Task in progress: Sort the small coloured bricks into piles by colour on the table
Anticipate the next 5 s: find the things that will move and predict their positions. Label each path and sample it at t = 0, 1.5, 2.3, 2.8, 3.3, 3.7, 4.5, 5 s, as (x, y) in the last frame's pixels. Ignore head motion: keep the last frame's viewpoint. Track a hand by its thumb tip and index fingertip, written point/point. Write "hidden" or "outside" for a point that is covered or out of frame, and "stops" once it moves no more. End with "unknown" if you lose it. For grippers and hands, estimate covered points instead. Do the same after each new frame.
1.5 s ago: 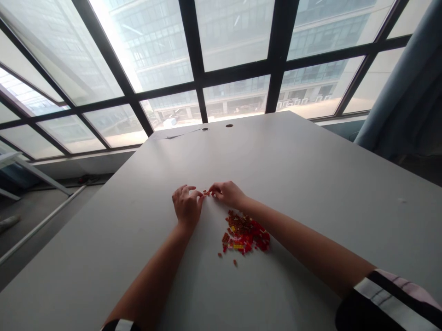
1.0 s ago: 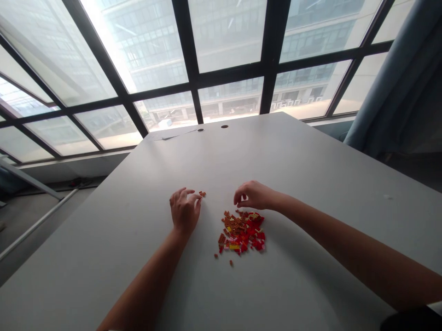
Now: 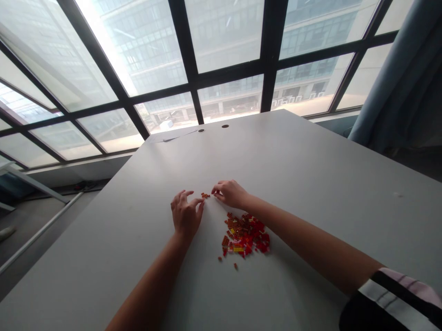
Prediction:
small brown brick: hidden hidden (226, 211) (217, 203) (214, 206) (208, 200) hidden hidden
left hand: (201, 202)/(203, 200) (224, 215)/(229, 213) (201, 201)/(204, 197) (200, 200)/(203, 197) (212, 206)/(213, 205) (207, 202)/(209, 195) (199, 200)/(200, 201) (200, 200)/(202, 202)
right hand: (216, 194)/(213, 195) (229, 196)/(227, 197) (225, 210)/(225, 209) (217, 201)/(218, 199) (220, 200)/(217, 197) (226, 209)/(225, 207) (218, 200)/(218, 199) (222, 217)/(217, 218)

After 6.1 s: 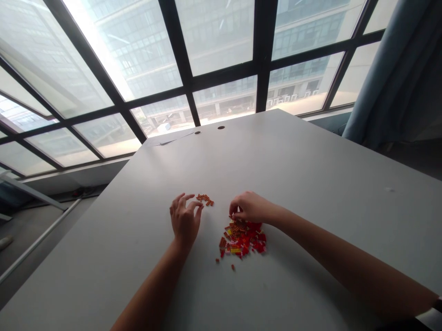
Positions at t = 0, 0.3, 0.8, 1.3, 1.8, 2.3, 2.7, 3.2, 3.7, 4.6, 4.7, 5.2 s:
small brown brick: hidden hidden hidden (231, 216) (233, 214) (233, 214) (226, 210) (216, 199) hidden hidden hidden hidden
left hand: (201, 204)/(202, 205) (200, 199)/(203, 196) (198, 201)/(199, 195) stops
right hand: (237, 216)/(231, 218) (235, 213)/(228, 215) (234, 217)/(229, 218) (233, 217)/(232, 217) (217, 201)/(215, 201) (219, 199)/(215, 199) (229, 209)/(224, 212) (220, 201)/(214, 202) (235, 225)/(231, 227) (239, 229)/(231, 234) (238, 229)/(231, 233) (216, 198)/(213, 197)

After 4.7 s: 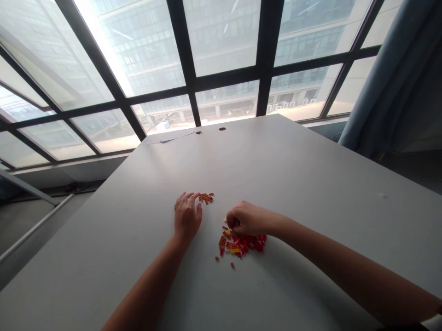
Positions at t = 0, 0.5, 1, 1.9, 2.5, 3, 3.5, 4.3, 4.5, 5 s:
flat brown plate brick: (222, 242) (222, 242) (222, 242) (222, 242) (221, 242) (214, 216) (212, 203) hidden hidden hidden
left hand: (198, 203)/(199, 193) (197, 203)/(198, 193) (199, 203)/(199, 194) (200, 205)/(199, 195) (200, 204)/(199, 194) (198, 203)/(197, 195) (197, 203)/(196, 195) (197, 203)/(196, 195) (198, 203)/(198, 194) (230, 226)/(235, 224)
right hand: (238, 228)/(230, 232) (216, 197)/(213, 196) (227, 206)/(220, 208) (212, 198)/(209, 201) (222, 243)/(217, 247) (216, 213)/(214, 218) (216, 206)/(212, 211) (213, 199)/(211, 201) (224, 204)/(219, 206) (251, 235)/(239, 233)

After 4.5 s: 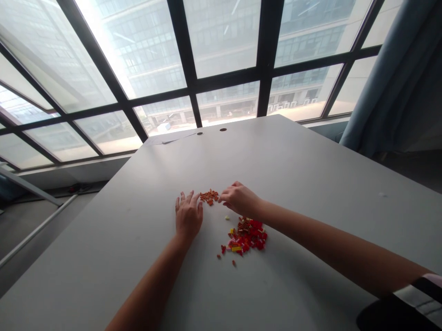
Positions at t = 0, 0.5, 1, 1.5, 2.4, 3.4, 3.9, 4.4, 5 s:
left hand: (200, 202)/(200, 194) (232, 225)/(237, 223) (236, 232)/(242, 217) (233, 219)/(230, 202) (235, 229)/(236, 216) (238, 226)/(242, 218) (232, 214)/(231, 204) (235, 215)/(234, 204) (224, 207)/(224, 201)
right hand: (225, 203)/(220, 205) (253, 233)/(241, 231) (257, 228)/(245, 223) (256, 220)/(249, 219) (219, 194)/(217, 196) (247, 209)/(241, 209) (252, 215)/(249, 217) (253, 214)/(246, 214) (254, 214)/(249, 218)

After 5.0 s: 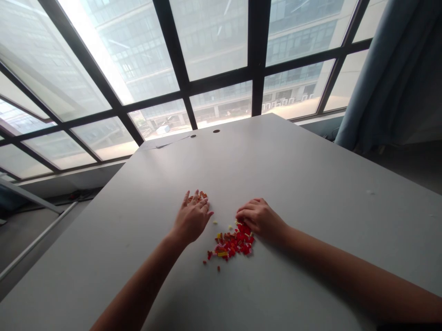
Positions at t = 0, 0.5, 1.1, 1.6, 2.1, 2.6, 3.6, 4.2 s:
left hand: (212, 212)/(213, 205) (200, 211)/(204, 201) (187, 204)/(190, 193) (196, 221)/(201, 209) (215, 239)/(216, 241) (196, 216)/(197, 216) (202, 225)/(203, 227) (192, 215)/(195, 214)
right hand: (242, 218)/(237, 222) (241, 218)/(237, 222) (241, 217)/(237, 222) (241, 217)/(235, 219) (239, 221)/(234, 222) (239, 222)/(234, 224) (238, 226)/(234, 226) (233, 236)/(233, 236)

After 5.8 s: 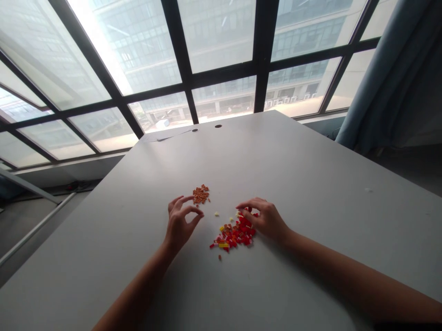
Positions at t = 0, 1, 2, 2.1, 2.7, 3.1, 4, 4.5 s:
left hand: (200, 214)/(200, 215) (212, 240)/(213, 242) (213, 230)/(214, 231) (218, 238)/(218, 240) (212, 235)/(214, 236) (211, 221)/(211, 221) (220, 231)/(222, 230) (223, 231)/(222, 230)

